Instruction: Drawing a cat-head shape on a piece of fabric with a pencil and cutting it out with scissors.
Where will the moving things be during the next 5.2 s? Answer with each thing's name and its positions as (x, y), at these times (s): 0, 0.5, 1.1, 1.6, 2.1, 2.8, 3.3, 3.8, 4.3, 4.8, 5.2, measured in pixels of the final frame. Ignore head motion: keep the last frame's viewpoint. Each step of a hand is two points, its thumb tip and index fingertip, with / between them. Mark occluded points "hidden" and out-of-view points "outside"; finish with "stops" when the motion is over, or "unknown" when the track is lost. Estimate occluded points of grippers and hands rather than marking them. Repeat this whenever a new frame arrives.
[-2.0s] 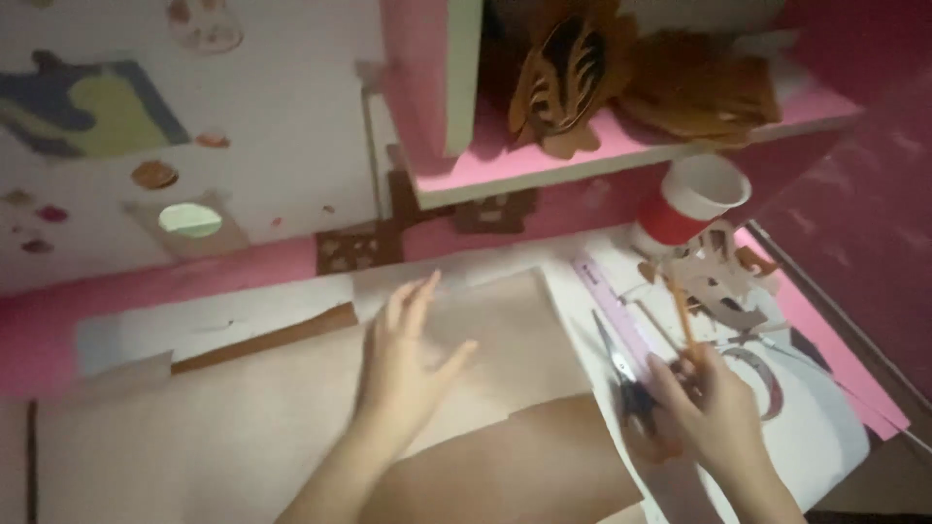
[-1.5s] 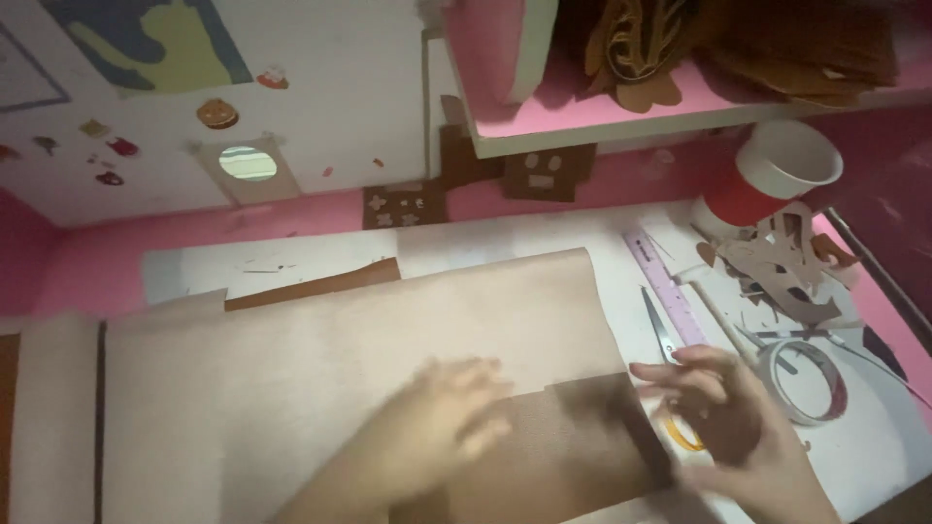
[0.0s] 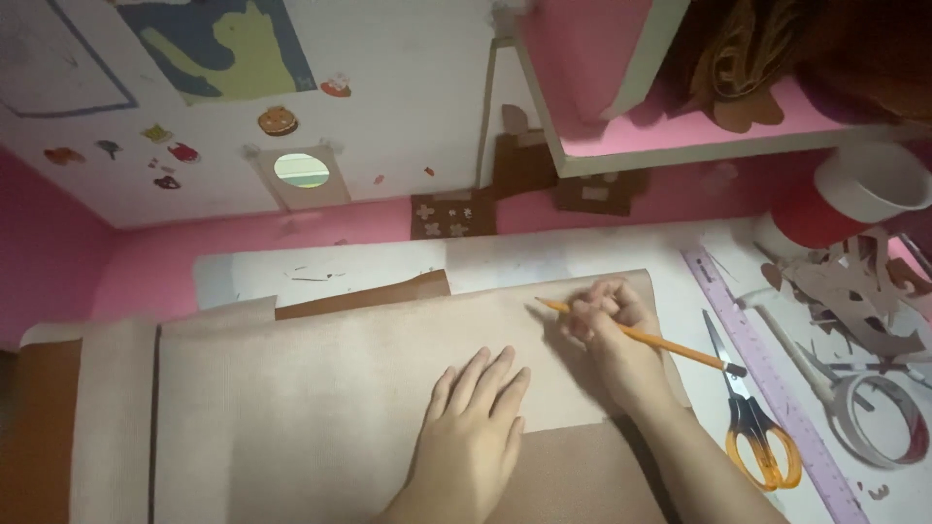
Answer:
orange pencil: (641, 336) (653, 327) (646, 326) (616, 336) stops
left hand: (517, 417)/(527, 374) (517, 421)/(526, 373) (517, 420)/(526, 373) (505, 414)/(511, 369) (506, 412)/(512, 367) (508, 410)/(513, 363) (507, 408)/(512, 364) (502, 408)/(510, 368) (502, 407)/(508, 376) (498, 411)/(507, 383) (491, 406)/(506, 385)
right hand: (577, 306)/(602, 314) (596, 285)/(595, 320) (597, 279)/(593, 321) (558, 304)/(571, 339) (560, 305)/(575, 340) (558, 305)/(574, 341) stops

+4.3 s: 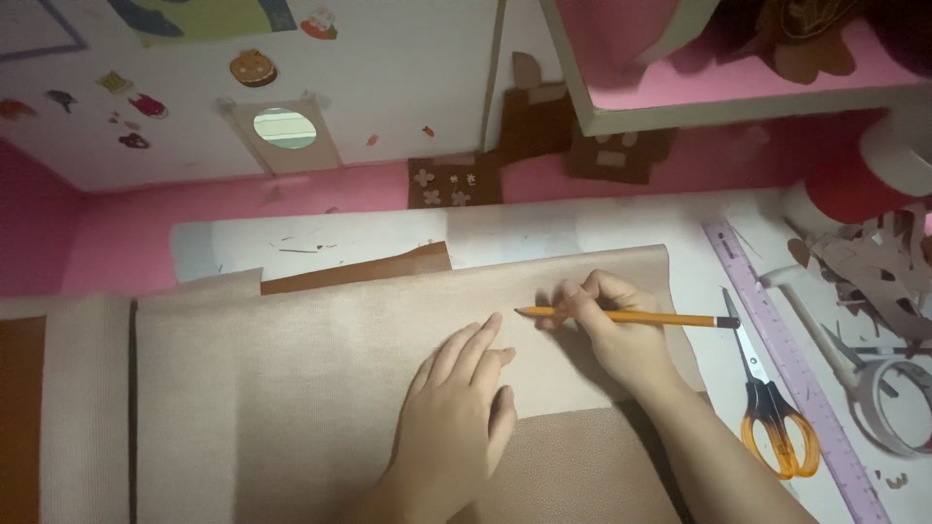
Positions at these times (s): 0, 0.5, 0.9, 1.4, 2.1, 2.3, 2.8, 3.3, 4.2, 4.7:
orange pencil: (626, 316) (625, 315) (627, 315) (619, 321) (618, 324) (621, 330) (626, 326) (625, 326) (647, 321) (632, 322)
left hand: (504, 392)/(512, 359) (501, 395)/(510, 366) (492, 391)/(509, 368) (489, 389)/(509, 369) (490, 390)/(509, 372) (487, 390)/(507, 374) (489, 392)/(508, 375) (488, 393)/(508, 381) (488, 390)/(508, 376) (480, 384)/(503, 342)
right hand: (568, 283)/(582, 320) (563, 288)/(579, 323) (565, 290)/(583, 327) (556, 300)/(577, 334) (554, 306)/(580, 336) (552, 324)/(587, 352) (554, 328)/(583, 360) (556, 329)/(590, 357) (571, 308)/(590, 333) (588, 291)/(595, 332)

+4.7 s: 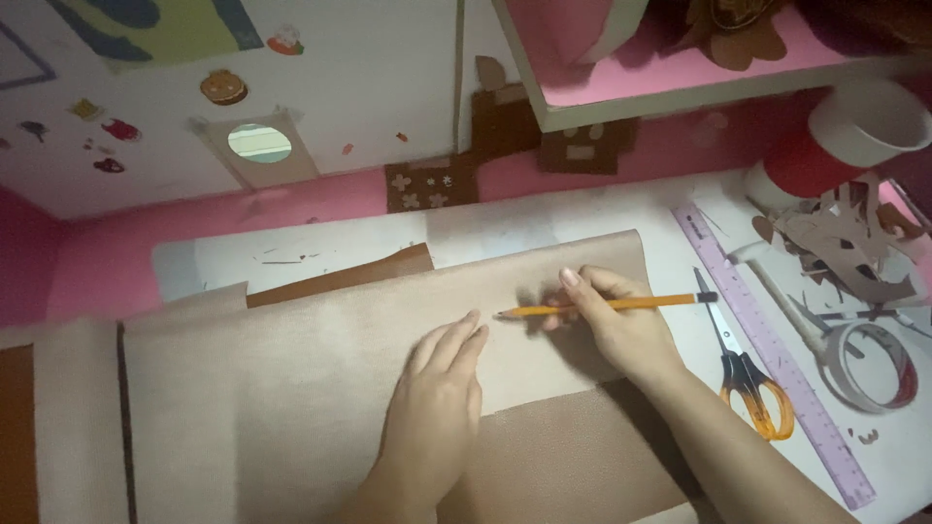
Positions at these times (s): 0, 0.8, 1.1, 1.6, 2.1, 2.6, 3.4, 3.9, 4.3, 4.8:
orange pencil: (606, 306) (596, 317) (603, 324) (620, 312) (679, 316) (596, 459) (606, 464) (633, 473) (690, 471) (726, 466)
right hand: (563, 279)/(572, 318) (553, 292)/(552, 332) (547, 306)/(553, 346) (556, 305)/(568, 347) (647, 282)/(637, 316) (539, 415)/(563, 433) (552, 420)/(574, 446) (582, 424)/(601, 448) (631, 419)/(657, 447) (667, 411)/(697, 437)

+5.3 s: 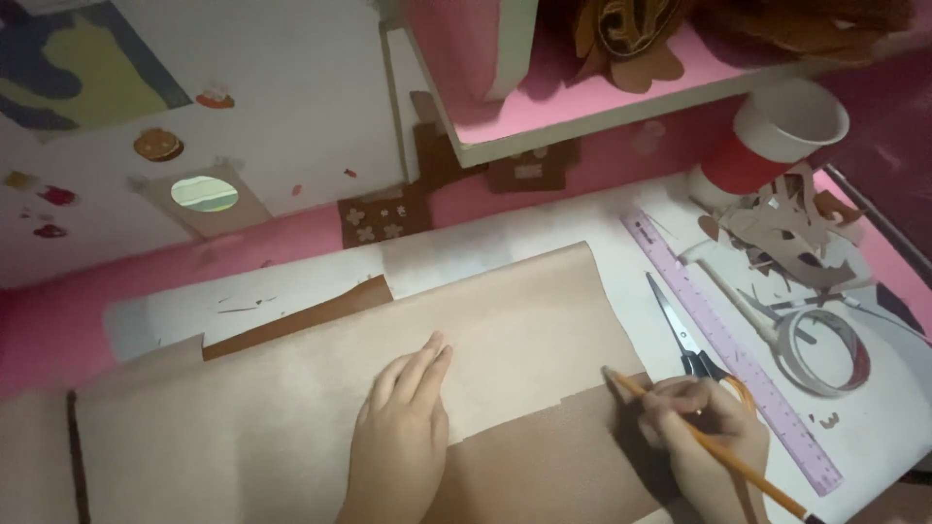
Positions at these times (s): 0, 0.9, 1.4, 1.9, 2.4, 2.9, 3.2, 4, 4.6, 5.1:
orange pencil: (714, 445) (702, 357) (686, 297) (707, 324) (708, 365) (694, 356) (690, 361) (707, 311) (694, 292) (692, 288)
right hand: (654, 397)/(683, 430) (623, 314)/(631, 315) (610, 261)/(633, 301) (624, 295)/(642, 335) (628, 336)/(655, 370) (613, 336)/(640, 375) (606, 341)/(630, 378) (630, 308)/(648, 336) (620, 295)/(643, 321) (621, 290)/(640, 317)

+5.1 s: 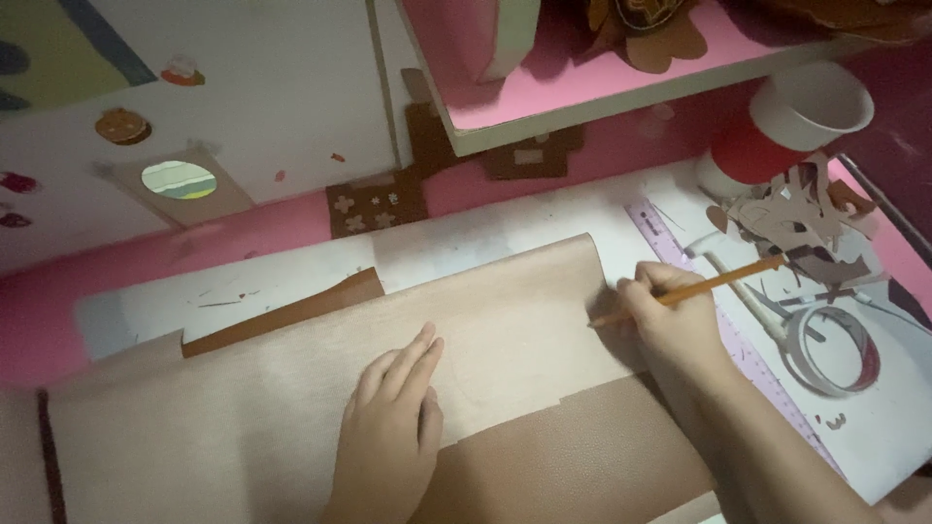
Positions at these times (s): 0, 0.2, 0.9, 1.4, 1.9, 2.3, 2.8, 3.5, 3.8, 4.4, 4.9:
orange pencil: (699, 287) (684, 255) (703, 254) (671, 265) (674, 262) (669, 268) (684, 269) (687, 279) (700, 292) (742, 322) (715, 416)
left hand: (425, 394)/(440, 347) (426, 394)/(442, 346) (431, 312)/(457, 305) (431, 312)/(459, 304) (432, 312)/(459, 304) (432, 315)/(458, 305) (432, 314)/(458, 306) (434, 316)/(460, 307) (431, 314)/(458, 305) (431, 316)/(458, 307) (443, 328)/(468, 300)
right hand: (624, 287)/(644, 316) (611, 260)/(635, 288) (602, 238)/(620, 272) (576, 252)/(600, 290) (578, 256)/(595, 289) (577, 259)/(594, 290) (591, 276)/(611, 302) (597, 279)/(611, 309) (614, 306)/(629, 328) (626, 328)/(638, 354) (611, 364)/(640, 378)

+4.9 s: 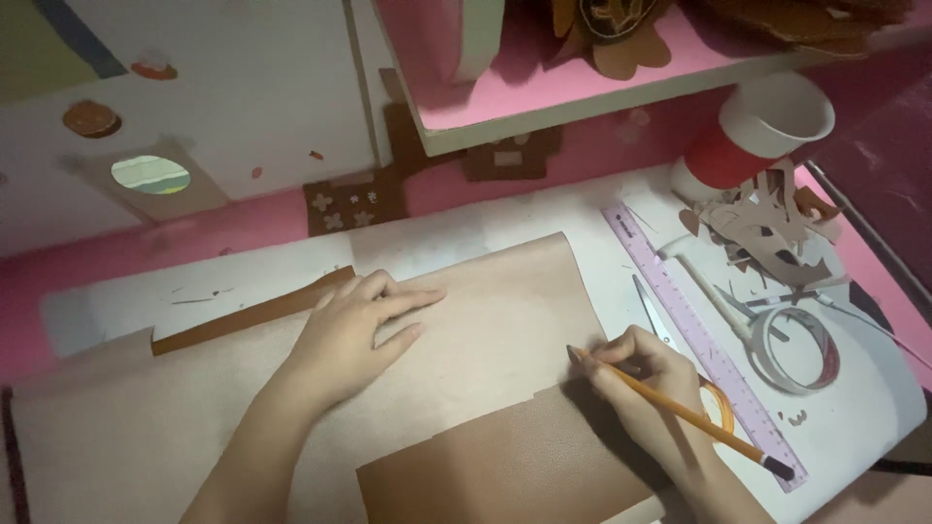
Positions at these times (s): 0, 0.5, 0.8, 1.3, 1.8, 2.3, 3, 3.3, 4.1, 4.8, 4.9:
orange pencil: (680, 412) (679, 432) (648, 459) (552, 492) (568, 480) (610, 474) (618, 448) (665, 383) (612, 365) (649, 459) (648, 462)
right hand: (584, 363)/(611, 376) (577, 376)/(607, 393) (555, 397)/(579, 413) (497, 456)/(516, 473) (512, 427)/(531, 446) (544, 412)/(559, 430) (547, 389)/(552, 392) (574, 327)/(573, 326) (554, 321)/(557, 330) (584, 399)/(599, 423) (581, 402)/(593, 425)

